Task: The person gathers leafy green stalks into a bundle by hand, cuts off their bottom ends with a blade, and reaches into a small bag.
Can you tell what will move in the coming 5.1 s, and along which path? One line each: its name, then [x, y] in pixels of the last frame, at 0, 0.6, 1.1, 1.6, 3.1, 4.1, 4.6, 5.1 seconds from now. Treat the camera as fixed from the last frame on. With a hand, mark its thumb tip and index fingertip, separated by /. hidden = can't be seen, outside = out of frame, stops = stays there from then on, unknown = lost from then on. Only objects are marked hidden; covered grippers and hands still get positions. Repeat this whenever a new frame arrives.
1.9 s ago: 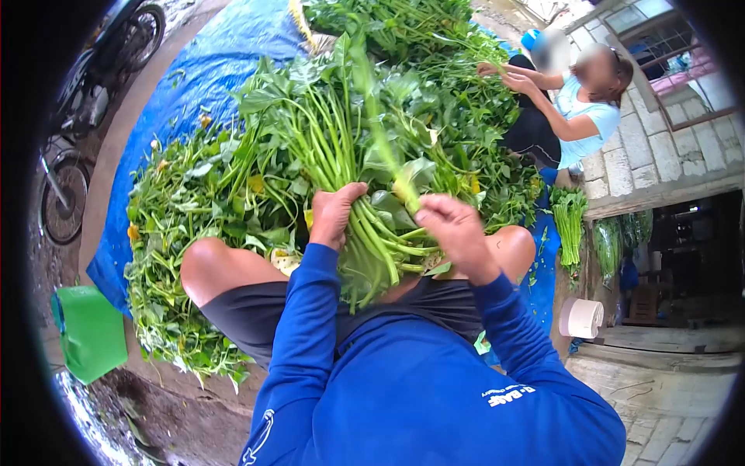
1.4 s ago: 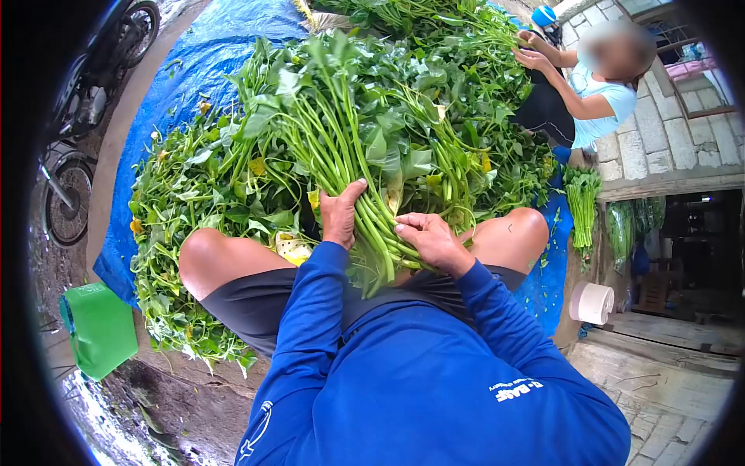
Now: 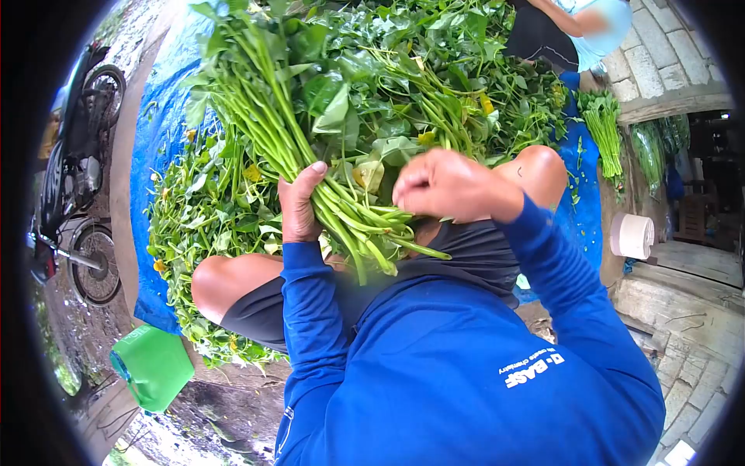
bundle of leafy green stalks: [279, 140] [277, 148] [252, 152] [166, 158] [95, 235] [440, 224] [422, 269] [419, 276]
left hand: [318, 165]/[317, 149] [309, 159]/[307, 154] [290, 162]/[290, 156] [187, 168]/[196, 147] [169, 308]/[157, 264] [387, 240]/[387, 218] [323, 269]/[308, 252] [366, 277]/[340, 261]
right hand: [406, 206]/[402, 202] [408, 209]/[418, 178] [397, 209]/[397, 212] [446, 231]/[438, 230] [271, 238]/[265, 228] [408, 220]/[421, 214] [430, 293]/[423, 264] [440, 308]/[430, 290]

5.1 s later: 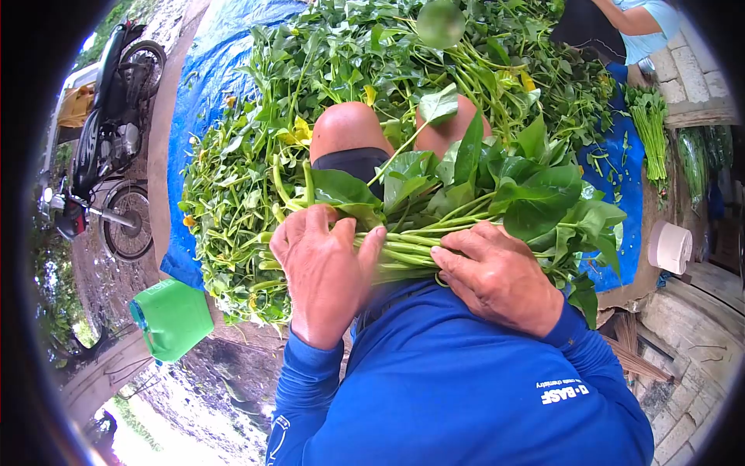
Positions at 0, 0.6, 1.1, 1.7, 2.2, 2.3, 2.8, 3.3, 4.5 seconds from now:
bundle of leafy green stalks: [431, 239] [438, 238] [435, 238] [441, 237] [467, 246] [477, 247] [481, 250] [475, 250] [471, 243]
left hand: [374, 234]/[349, 214] [402, 259]/[407, 238] [379, 223]/[375, 192] [393, 236]/[384, 225] [439, 223]/[455, 222] [458, 237]/[458, 226] [457, 208]/[441, 221] [458, 203]/[443, 220] [427, 227]/[440, 227]
right hand: [450, 277]/[440, 255] [423, 283]/[404, 256] [441, 232]/[432, 220] [430, 249]/[427, 229] [440, 220]/[437, 202] [463, 189]/[453, 168] [478, 291]/[477, 233] [465, 286]/[466, 246] [451, 283]/[459, 266]

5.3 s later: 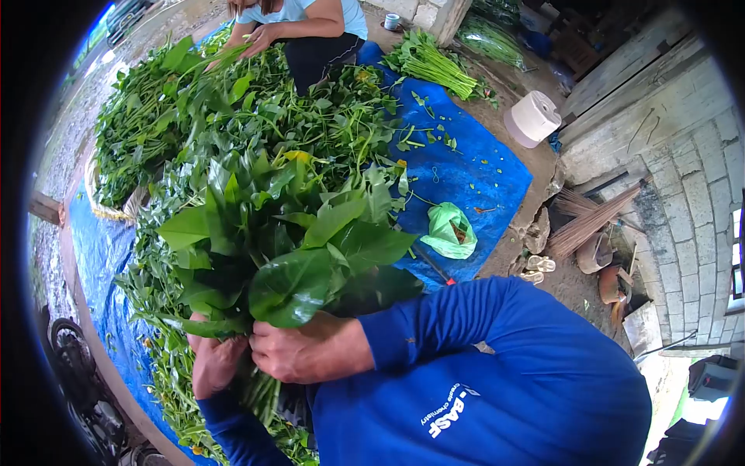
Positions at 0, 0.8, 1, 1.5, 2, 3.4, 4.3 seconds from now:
bundle of leafy green stalks: [274, 320] [281, 336] [280, 343] [274, 347] [276, 346] [279, 315] [278, 336]
left hand: [239, 336]/[240, 325] [259, 336]/[246, 298] [259, 338]/[240, 310] [272, 406]/[235, 356] [273, 379]/[235, 342] [263, 350]/[253, 327] [269, 360]/[251, 330]
right hand: [278, 361]/[275, 351] [183, 323]/[162, 304] [268, 336]/[221, 296] [296, 326]/[239, 312] [291, 329]/[241, 316] [373, 306]/[331, 313] [278, 327]/[242, 309]

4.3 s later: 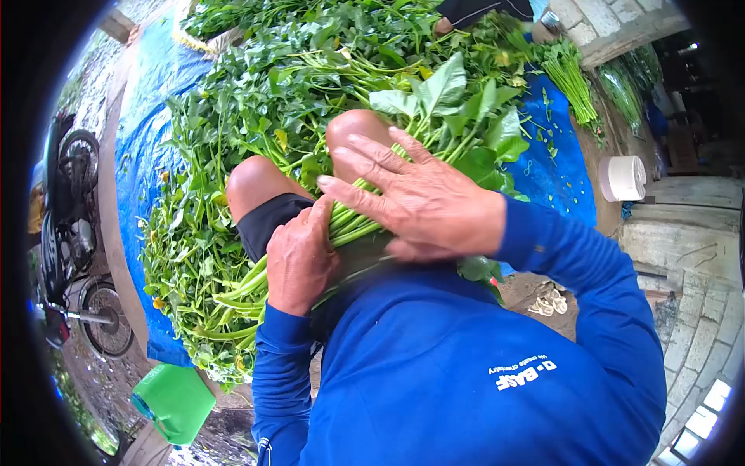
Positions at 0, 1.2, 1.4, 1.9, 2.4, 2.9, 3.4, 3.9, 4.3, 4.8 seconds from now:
bundle of leafy green stalks: [367, 221] [393, 231] [390, 237] [357, 256] [358, 226] [338, 219] [104, 197] [349, 295] [360, 268] [350, 257]
left hand: [326, 244]/[330, 201] [361, 294]/[354, 245] [354, 294]/[350, 254] [299, 321]/[279, 296] [252, 269]/[252, 231] [254, 278]/[231, 247] unknown
right hand: [386, 210]/[359, 170] [530, 145]/[522, 117] [441, 157]/[437, 109] [329, 318]/[307, 272] [310, 253]/[292, 226] [318, 240]/[303, 208] unknown

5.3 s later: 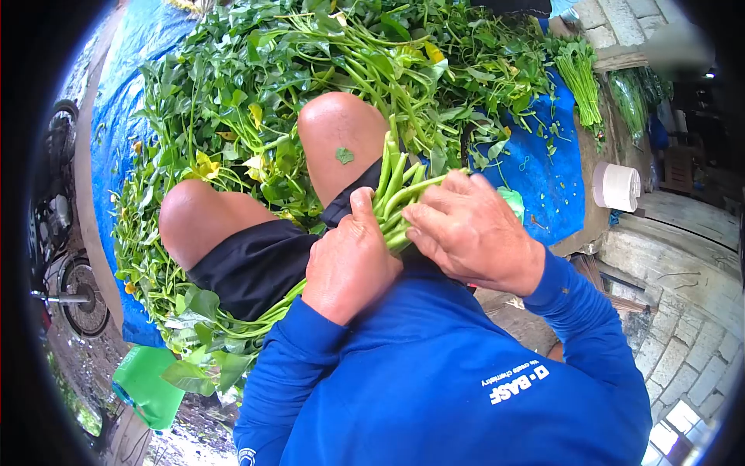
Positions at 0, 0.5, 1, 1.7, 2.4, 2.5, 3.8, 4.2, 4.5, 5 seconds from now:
bundle of leafy green stalks: [326, 277] [328, 272] [343, 265] [377, 277] [241, 306] [207, 327] [249, 359] [235, 363] [230, 364] [223, 367]
curved sickle with red handle: [467, 157] [467, 157] [467, 157] [467, 157] [467, 157] [467, 157] [508, 188] outside [158, 313] [174, 281]
left hand: [384, 255]/[361, 198] [386, 260]/[359, 195] [401, 262]/[378, 193] [400, 288]/[403, 246] [255, 249]/[251, 187] [199, 267]/[192, 198] [237, 320]/[234, 271] [229, 318]/[230, 275] [220, 330]/[216, 281] [212, 332]/[205, 285]
right hand: [428, 224]/[427, 212] [425, 216]/[432, 209] [417, 227]/[432, 218] [409, 224]/[397, 208] [495, 141]/[505, 119] [475, 151]/[479, 143] [504, 203]/[497, 203] [481, 179]/[447, 123] [325, 265]/[289, 216] [284, 241]/[239, 215]

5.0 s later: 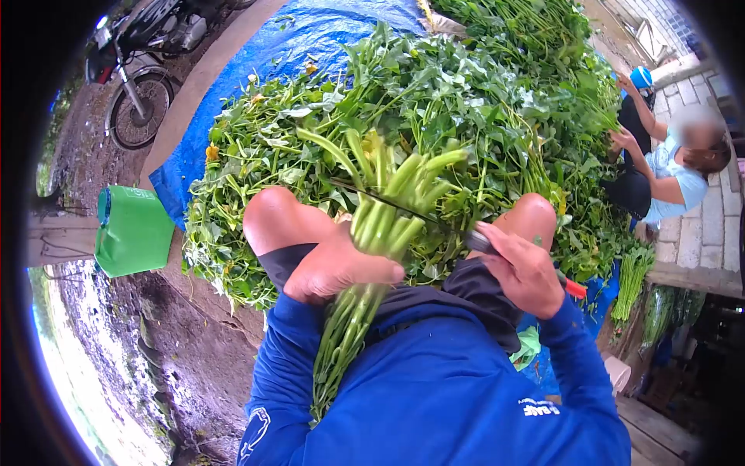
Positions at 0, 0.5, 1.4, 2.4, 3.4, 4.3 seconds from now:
bundle of leafy green stalks: [355, 303] [329, 306] [501, 303] [258, 314] [423, 287] [447, 288]
curved sickle with red handle: [413, 213] [530, 224] [526, 300] stops
left hand: [401, 272]/[404, 236] [338, 257]/[336, 217] [541, 275]/[532, 239] [286, 289]/[295, 177] [456, 237]/[448, 227] [484, 269]/[475, 240]
right hand: [485, 260]/[484, 224] [532, 247]/[535, 223] [559, 276]/[552, 230] [542, 172]/[514, 118] [496, 214]/[482, 217] [500, 200]/[499, 154]

